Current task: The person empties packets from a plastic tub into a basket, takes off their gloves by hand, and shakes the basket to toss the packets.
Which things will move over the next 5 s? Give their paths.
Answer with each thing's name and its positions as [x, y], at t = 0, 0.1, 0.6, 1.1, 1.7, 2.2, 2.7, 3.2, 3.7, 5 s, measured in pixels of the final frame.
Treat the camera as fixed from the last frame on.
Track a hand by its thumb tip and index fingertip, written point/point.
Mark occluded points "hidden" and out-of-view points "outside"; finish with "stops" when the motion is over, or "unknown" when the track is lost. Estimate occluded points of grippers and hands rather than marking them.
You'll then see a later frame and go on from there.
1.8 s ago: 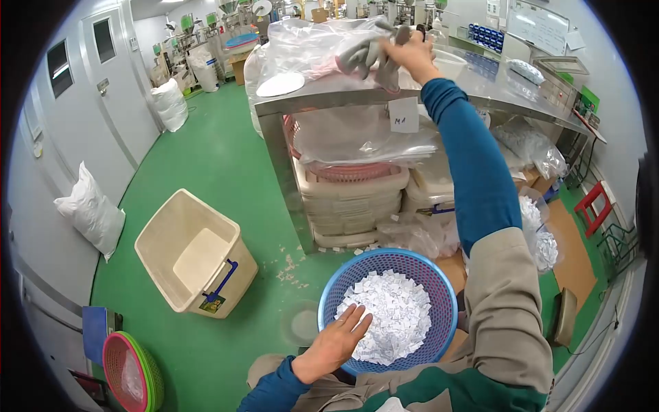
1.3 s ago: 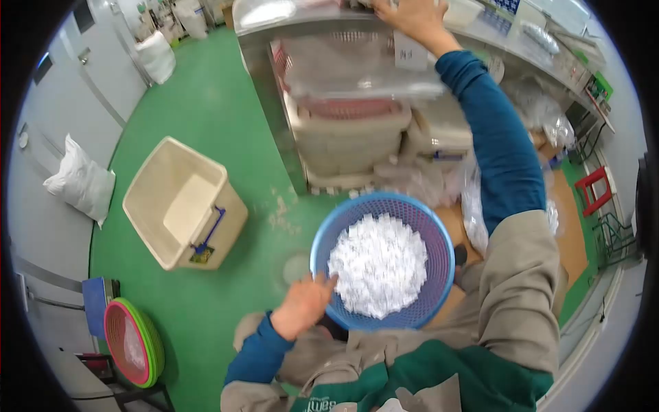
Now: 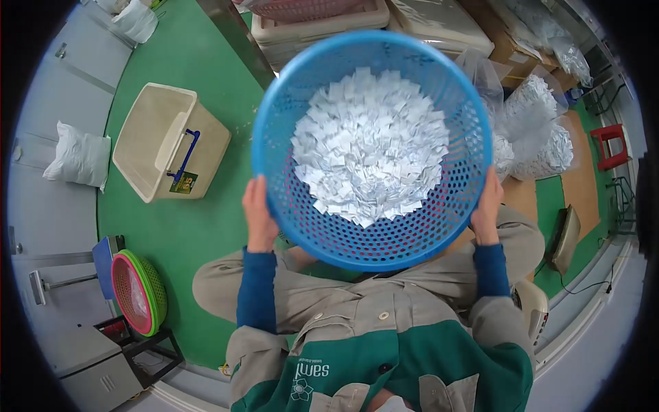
blue perforated plastic basket: [372, 151] [372, 130] [376, 155] [373, 170] [370, 172] [372, 159] [374, 129] [378, 131] [386, 167] [381, 141]
left hand: [263, 178]/[268, 177] [250, 177]/[258, 174] [258, 173]/[273, 168] [261, 170]/[275, 166] [262, 173]/[276, 170] [263, 163]/[277, 162] [279, 189]/[274, 178] [266, 213]/[253, 194] [289, 227]/[279, 195] [283, 233]/[271, 201]
right hand: [491, 167]/[478, 170] [499, 176]/[484, 172] [495, 169]/[483, 176] [480, 166]/[472, 181] [474, 167]/[467, 179] [473, 152]/[467, 161] [489, 149]/[484, 157] [523, 160]/[512, 159] [507, 163]/[498, 167] [521, 150]/[513, 149]

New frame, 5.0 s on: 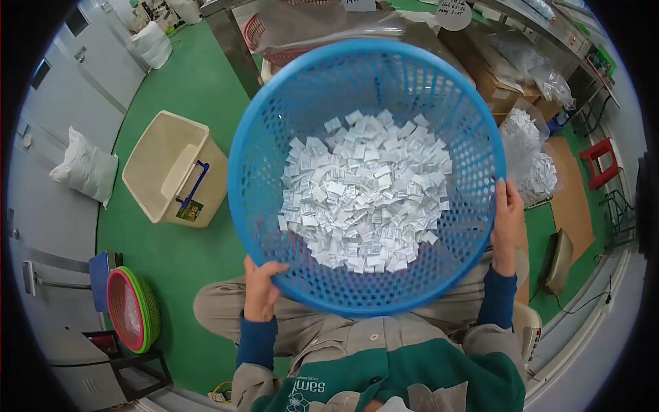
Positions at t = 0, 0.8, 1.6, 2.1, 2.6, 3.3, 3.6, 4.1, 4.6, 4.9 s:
blue perforated plastic basket: [368, 178] [361, 197] [363, 203] [362, 206] [367, 212] [365, 214] [367, 214] [362, 214] stops
left hand: [283, 256]/[274, 228] [287, 231]/[286, 212] [284, 243]/[282, 218] [287, 250]/[287, 229] [289, 263]/[288, 242] [291, 261]/[289, 244] stops
right hand: [493, 178]/[486, 179] [453, 178]/[449, 184] [462, 184]/[457, 187] [459, 186]/[458, 190] [372, 215]/[382, 175] [378, 257]/[367, 244] [347, 241]/[318, 213] [361, 268]/[341, 249] [397, 247]/[386, 200] [360, 289]/[333, 255]

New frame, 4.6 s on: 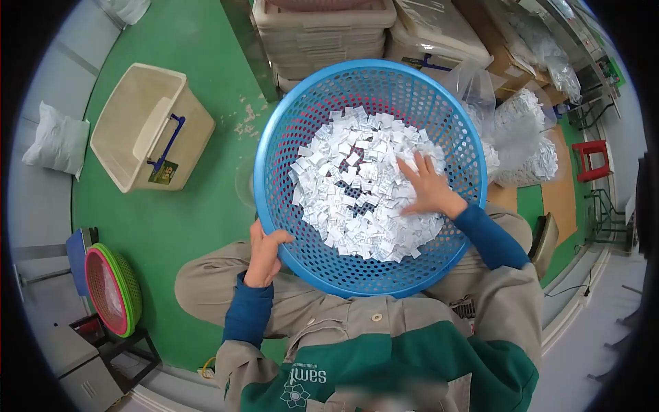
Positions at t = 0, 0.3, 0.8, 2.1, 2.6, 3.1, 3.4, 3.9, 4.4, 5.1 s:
blue perforated plastic basket: [371, 179] [370, 183] [374, 180] [392, 124] [392, 151] [385, 162] [390, 119] [401, 116] [405, 137] [396, 121]
left hand: [288, 235]/[287, 211] [290, 232]/[290, 210] [295, 232]/[293, 213] [275, 214]/[257, 182] [282, 208]/[273, 175] [288, 200]/[286, 172] [285, 197]/[275, 167] [289, 216]/[273, 183] [296, 219]/[283, 181] [294, 221]/[275, 185]
right hand: [404, 217]/[395, 164] [362, 262]/[336, 225] [392, 243]/[374, 200] [512, 184]/[501, 183] [508, 179]/[498, 182] [487, 173]/[479, 175] [495, 164]/[486, 167] [522, 169]/[513, 162] [523, 169]/[516, 161] [517, 169]/[511, 160]

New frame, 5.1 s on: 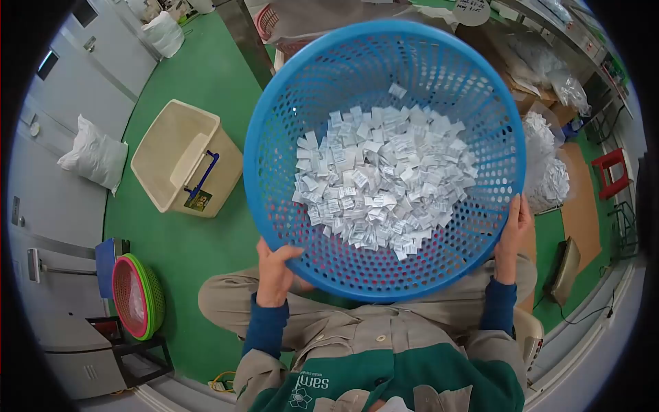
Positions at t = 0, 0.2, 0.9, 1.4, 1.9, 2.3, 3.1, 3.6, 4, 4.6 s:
blue perforated plastic basket: [384, 161] [380, 193] [376, 211] [376, 211] [373, 209] [373, 202] [371, 166] [371, 180] [371, 210] [372, 200]
small white packet: hidden hidden [341, 177] [339, 110] hidden hidden hidden hidden hidden hidden
left hand: [299, 243]/[286, 214] [306, 234]/[307, 217] [307, 262]/[306, 244] [305, 263]/[303, 248] [306, 262]/[303, 247] [300, 248]/[298, 228] [273, 220]/[269, 193] [270, 214]/[270, 184] [289, 217]/[291, 201] [289, 210]/[289, 191]
right hand: [510, 193]/[505, 185] [480, 190]/[476, 188] [326, 197]/[322, 194] [361, 122]/[361, 117] [440, 178]/[448, 162] [489, 180]/[482, 184] [492, 205]/[483, 202] [496, 197]/[486, 197] [468, 197]/[460, 202] [467, 192]/[460, 197]

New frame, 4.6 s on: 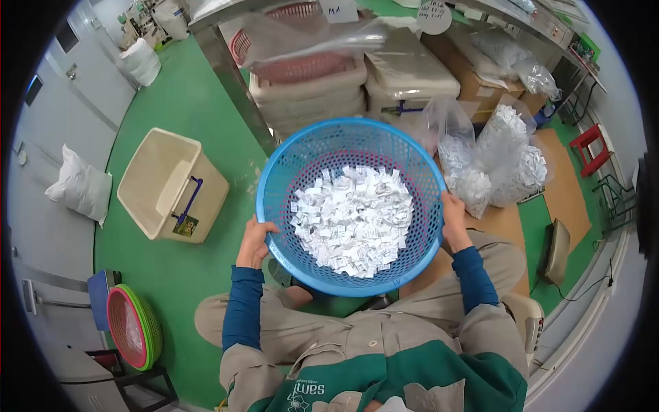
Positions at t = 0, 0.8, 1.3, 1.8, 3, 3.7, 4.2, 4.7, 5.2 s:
blue perforated plastic basket: [352, 207] [346, 179] [346, 197] [347, 216] [328, 206] stops
left hand: [274, 226]/[274, 208] [260, 238]/[253, 207] [268, 236]/[264, 208] [281, 241]/[278, 226] [173, 371]/[184, 338] [278, 334]/[366, 309] [308, 334]/[413, 307] [244, 226]/[294, 165] [253, 202]/[297, 169]
right hand: [444, 189]/[438, 195] [467, 199]/[459, 202] [459, 198]/[451, 201] [432, 201]/[428, 212] [424, 211]/[422, 217] stops

